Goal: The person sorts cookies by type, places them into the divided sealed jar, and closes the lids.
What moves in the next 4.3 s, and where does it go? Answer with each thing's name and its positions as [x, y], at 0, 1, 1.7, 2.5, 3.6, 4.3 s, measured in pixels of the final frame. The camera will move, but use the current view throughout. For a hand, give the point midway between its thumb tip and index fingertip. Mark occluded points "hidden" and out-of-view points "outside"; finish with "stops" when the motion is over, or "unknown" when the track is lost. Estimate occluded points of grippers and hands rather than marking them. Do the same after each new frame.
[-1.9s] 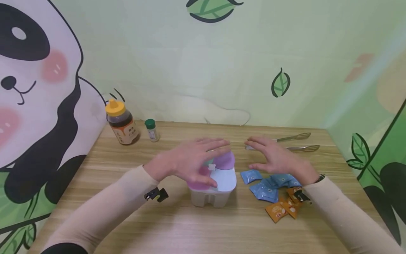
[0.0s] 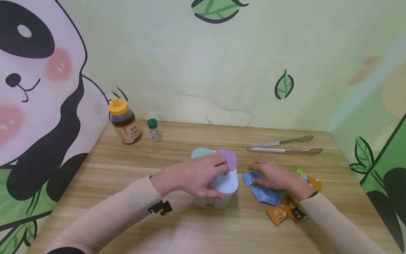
light blue jar lid: [226, 183] [227, 183] [228, 175] [225, 166] stops
blue cookie packet: [252, 179] [251, 178] [251, 177] [253, 176] [255, 169] [255, 168]
left hand: [221, 181] [223, 182] [220, 177] [214, 169] [219, 165] [220, 159]
right hand: [244, 172] [244, 175] [244, 175] [247, 173] [250, 165] [251, 165]

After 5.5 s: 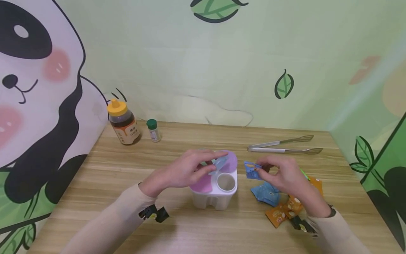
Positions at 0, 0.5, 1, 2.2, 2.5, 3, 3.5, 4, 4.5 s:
blue cookie packet: [253, 167] [250, 168] [245, 170] [225, 179] [225, 181] hidden hidden hidden hidden
right hand: [250, 166] [246, 166] [242, 167] [226, 174] [226, 176] [229, 182] [231, 178] [238, 173] [247, 170]

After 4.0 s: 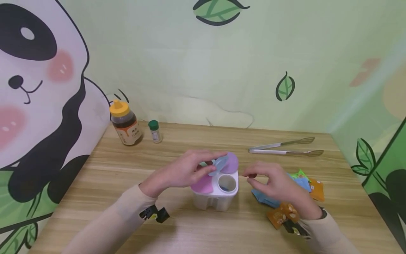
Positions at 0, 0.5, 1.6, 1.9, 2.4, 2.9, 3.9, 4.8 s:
blue cookie packet: [270, 200] [270, 200] [270, 200] [270, 200] [270, 200] [269, 199] [268, 198] [263, 190]
right hand: [240, 174] [249, 172] [258, 181] [258, 187] [258, 188] [257, 188] [258, 192] [254, 188]

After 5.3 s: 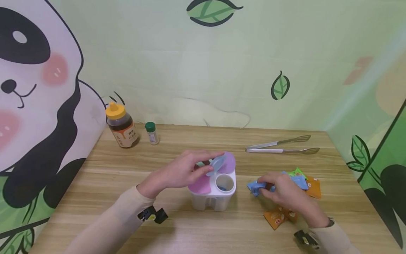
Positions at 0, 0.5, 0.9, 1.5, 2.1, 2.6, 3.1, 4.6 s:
blue cookie packet: [259, 186] [259, 183] [255, 182] [254, 177] [247, 175] [238, 174] [230, 177] [223, 182]
right hand: [251, 184] [252, 181] [250, 179] [250, 174] [246, 171] [238, 171] [233, 173] [223, 178]

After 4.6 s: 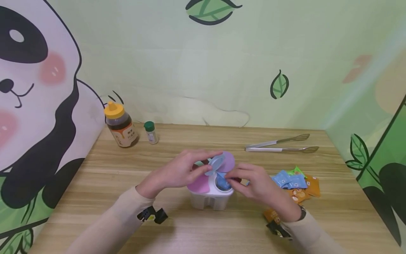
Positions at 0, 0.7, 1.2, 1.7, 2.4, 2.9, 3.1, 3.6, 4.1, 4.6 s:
right hand: [222, 177] [223, 178] [227, 175] [237, 171] [245, 171] [247, 176] [247, 178] stops

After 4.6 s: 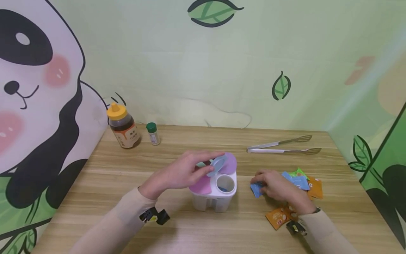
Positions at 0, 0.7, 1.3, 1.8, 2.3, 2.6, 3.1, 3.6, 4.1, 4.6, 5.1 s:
blue cookie packet: [257, 188] [258, 186] [254, 184] [253, 177] [252, 175] [252, 174] [247, 174] [238, 174] [230, 178] [227, 180] [225, 182]
right hand: [249, 181] [249, 182] [247, 178] [247, 173] [248, 172] [249, 170] [247, 169] [240, 169] [234, 172] [230, 174] [225, 176]

